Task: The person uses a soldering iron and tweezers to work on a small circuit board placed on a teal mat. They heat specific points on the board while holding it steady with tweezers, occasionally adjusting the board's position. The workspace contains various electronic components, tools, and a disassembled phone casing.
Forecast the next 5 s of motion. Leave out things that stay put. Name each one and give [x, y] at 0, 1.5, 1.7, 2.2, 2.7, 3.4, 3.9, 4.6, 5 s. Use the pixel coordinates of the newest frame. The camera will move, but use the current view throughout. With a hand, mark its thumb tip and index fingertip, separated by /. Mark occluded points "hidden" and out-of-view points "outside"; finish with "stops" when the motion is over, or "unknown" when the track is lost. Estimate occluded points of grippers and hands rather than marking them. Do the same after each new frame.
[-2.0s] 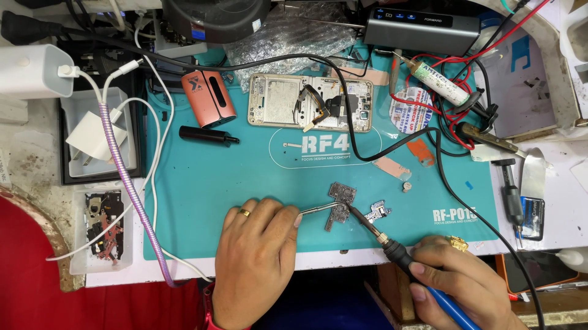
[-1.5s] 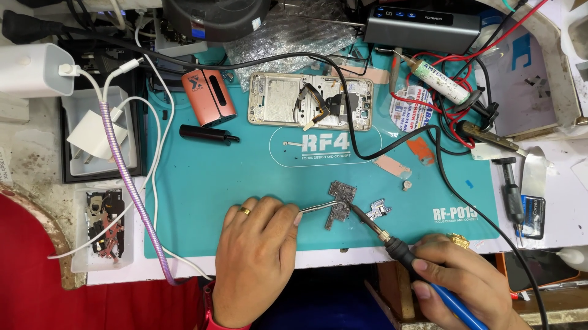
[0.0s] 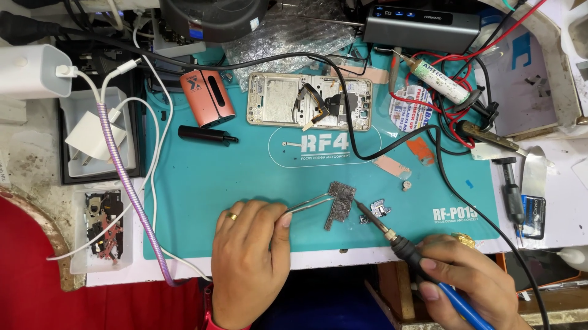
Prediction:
blue and black soldering iron: [411, 254] [422, 257] [420, 256] [422, 258] [442, 264] [427, 267] [433, 264] [559, 258] outside
curved metal tweezers: [294, 210] [299, 259] [295, 254] [289, 234] [273, 235] [277, 229] [267, 233] hidden hidden
flux syringe with black plunger: [443, 83] [443, 83] [443, 83] [443, 83] [443, 83] [443, 83] [443, 83] [443, 83] [455, 78]
left hand: [284, 215]/[285, 216] [285, 259]/[292, 261] [288, 255]/[288, 258] [276, 244]/[270, 245] [260, 237]/[261, 245] [267, 231]/[267, 239] [255, 241]/[255, 240] [306, 188]/[302, 172] [436, 94]/[461, 101]
right hand: [428, 287]/[427, 267] [440, 287]/[440, 265] [438, 285]/[439, 264] [440, 286]/[441, 266] [465, 298]/[464, 275] [454, 298]/[449, 274] [458, 295]/[454, 272] [585, 302]/outside outside

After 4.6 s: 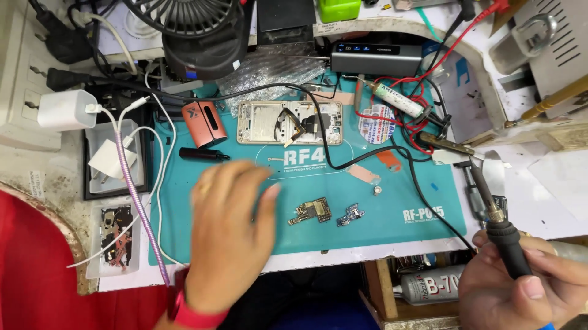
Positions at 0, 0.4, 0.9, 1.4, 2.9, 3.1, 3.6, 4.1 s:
blue and black soldering iron: [508, 246] [532, 246] [531, 246] [476, 253] [440, 254] [442, 253] [538, 256] [541, 259]
flux syringe with black plunger: [401, 102] [404, 97] [409, 89] [230, 207] [252, 212] [239, 206] [409, 92] [405, 106]
left hand: [276, 190]/[273, 178] [391, 111]/[413, 115] [409, 96]/[437, 94] [147, 208]/[211, 204] [195, 204]/[239, 215] [138, 216]/[214, 209] [441, 43]/[441, 89] [408, 108]/[402, 101]
right hand: [530, 282]/[538, 257] [557, 284]/[562, 261] [552, 287]/[551, 255] [509, 285]/[501, 262] [466, 277]/[467, 260] [468, 281]/[469, 260] [560, 297]/[561, 270] [557, 293]/[563, 269]

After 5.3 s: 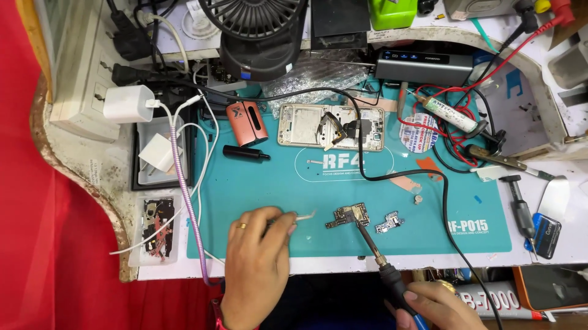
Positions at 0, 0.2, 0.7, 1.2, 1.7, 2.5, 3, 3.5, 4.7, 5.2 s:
blue and black soldering iron: [393, 282] [394, 281] [388, 281] [404, 279] [407, 273] [403, 276] [395, 276] [409, 281] hidden [412, 270]
curved metal tweezers: [283, 221] [310, 229] [319, 227] [311, 222] [296, 228] [296, 228] [296, 228] [299, 221] [297, 226] [297, 226]
salmon-pink vape body: [246, 123] [246, 123] [246, 123] [246, 123] [254, 114] [219, 229] [220, 220] [220, 226] stops
black vape cartridge: [244, 153] [244, 153] [244, 153] [244, 153] [244, 153] [244, 153] [244, 153] [244, 153] [244, 153] [257, 189]
left hand: [282, 230]/[294, 217] [302, 234]/[318, 226] [308, 226]/[314, 228] [301, 226]/[305, 213] [261, 130]/[241, 118] [235, 229]/[193, 212] [245, 227]/[208, 208] [289, 232]/[286, 217] [213, 179]/[227, 171] [247, 201]/[251, 184]
right hand: [400, 310]/[405, 291] [400, 310]/[405, 292] [396, 309]/[400, 286] [407, 306]/[417, 291] [414, 299]/[417, 282] [412, 295]/[417, 285] [406, 298]/[409, 281] [420, 301]/[422, 288] unknown

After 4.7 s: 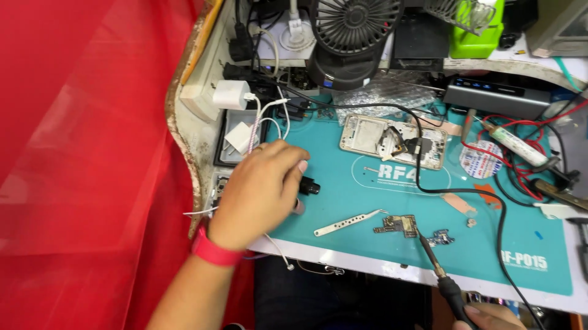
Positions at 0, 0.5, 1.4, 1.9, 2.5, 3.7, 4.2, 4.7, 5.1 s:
blue and black soldering iron: hidden [455, 297] [459, 299] [461, 301] [467, 297] [532, 301] [475, 265] [488, 238] [493, 242]
salmon-pink vape body: [296, 206] [296, 206] [296, 206] [296, 206] [304, 199] outside [329, 307] [329, 305] [328, 309]
black vape cartridge: [307, 186] [315, 188] [320, 136] [282, 198] [299, 197] [297, 320] [331, 301] stops
left hand: [295, 165]/[305, 161] [307, 195]/[314, 180] [314, 147]/[319, 140] [272, 197]/[281, 184] [301, 201]/[305, 190] outside/[301, 325] [345, 316]/[331, 309] stops

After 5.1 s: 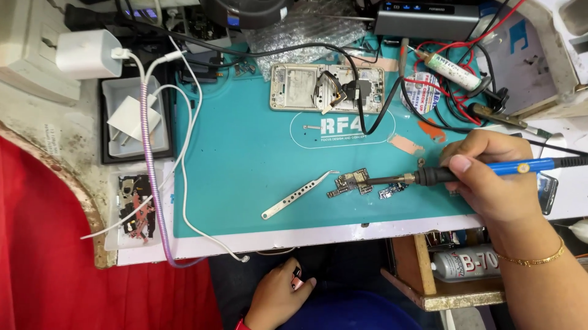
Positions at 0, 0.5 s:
blue and black soldering iron: [443, 174] [431, 174]
right hand: [453, 158]/[463, 169] [440, 159]/[462, 169]

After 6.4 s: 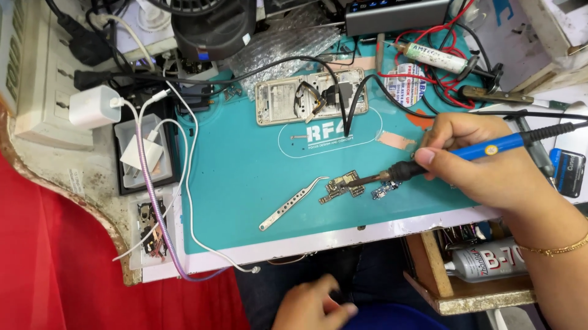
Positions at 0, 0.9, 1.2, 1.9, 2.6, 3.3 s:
blue and black soldering iron: [413, 168] [414, 171] [413, 169] [412, 168] [427, 164] [412, 173]
salmon-pink vape body: [334, 298] [327, 289] [327, 289] [326, 288] hidden hidden
left hand: [356, 316]/[341, 302] [341, 289]/[326, 291] [341, 289]/[326, 290] [341, 288]/[326, 290] [326, 289]/[329, 279] [338, 292]/[323, 293]
right hand: [418, 154]/[438, 163] [418, 154]/[440, 162] [417, 153]/[439, 163] [418, 154]/[441, 163] [439, 144]/[446, 144] [420, 156]/[439, 163]

